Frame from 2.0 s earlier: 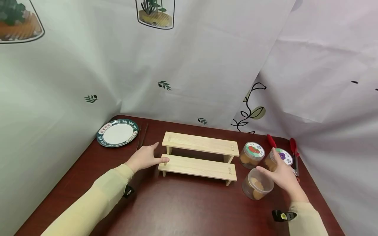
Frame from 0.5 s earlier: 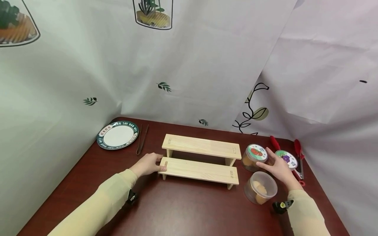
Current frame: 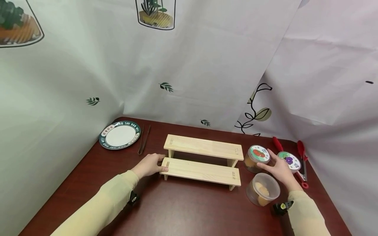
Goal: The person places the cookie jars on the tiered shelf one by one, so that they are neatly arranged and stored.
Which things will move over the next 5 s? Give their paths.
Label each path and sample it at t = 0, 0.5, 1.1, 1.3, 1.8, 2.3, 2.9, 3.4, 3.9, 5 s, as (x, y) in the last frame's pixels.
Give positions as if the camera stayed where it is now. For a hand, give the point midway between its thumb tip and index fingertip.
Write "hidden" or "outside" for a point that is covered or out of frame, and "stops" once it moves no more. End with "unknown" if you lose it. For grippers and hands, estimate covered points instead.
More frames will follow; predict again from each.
cookie jar with red fruit lid: (257, 159) (257, 160) (259, 159) (261, 158) (264, 153) (260, 150) (246, 147) (234, 144) (219, 139) (189, 135)
right hand: (263, 157) (265, 158) (268, 158) (270, 156) (273, 152) (269, 149) (254, 144) (240, 141) (224, 136) (191, 131)

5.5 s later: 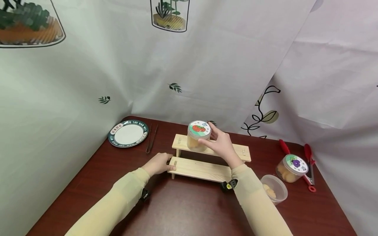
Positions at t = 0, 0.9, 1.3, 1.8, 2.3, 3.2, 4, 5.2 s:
right hand: (201, 131) (213, 133) (224, 138) (238, 145) (254, 150) (286, 160) (303, 163) (303, 168)

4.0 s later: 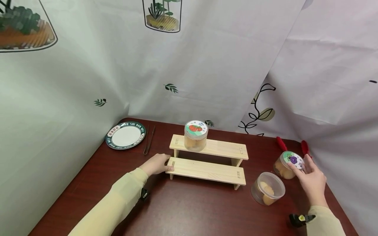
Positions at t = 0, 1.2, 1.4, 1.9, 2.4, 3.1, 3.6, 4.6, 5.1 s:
cookie jar with purple fruit lid: (288, 165) (289, 165) (289, 165) (289, 165) (286, 162) (278, 151) (266, 147) (237, 141) (234, 141)
right hand: (300, 160) (300, 165) (300, 166) (299, 165) (297, 162) (289, 150) (276, 145) (244, 137) (239, 137)

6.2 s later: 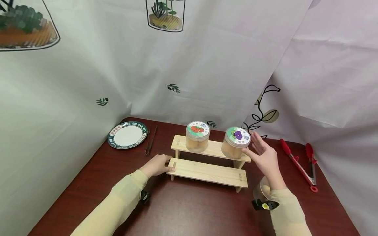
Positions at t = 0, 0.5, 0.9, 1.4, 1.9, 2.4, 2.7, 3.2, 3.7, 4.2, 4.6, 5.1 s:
plain clear cookie jar: (266, 192) (266, 192) (266, 192) (266, 192) (266, 192) (270, 192) (271, 193) (270, 192) (269, 190) (268, 186) (259, 181) (242, 176)
right hand: (248, 141) (260, 153) (266, 163) (273, 171) (282, 181) (279, 191) (278, 191) (277, 191) (276, 189) (274, 185) (266, 179) (248, 173)

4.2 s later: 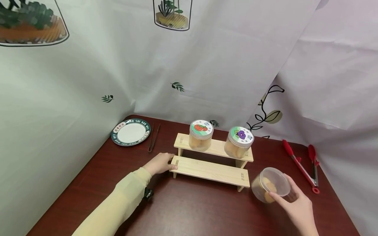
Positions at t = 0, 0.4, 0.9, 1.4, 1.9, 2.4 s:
plain clear cookie jar: (271, 186) (262, 180) (245, 175) (225, 171) (207, 167) (199, 164)
right hand: (276, 184) (268, 179) (250, 173) (228, 168) (210, 164) (200, 161)

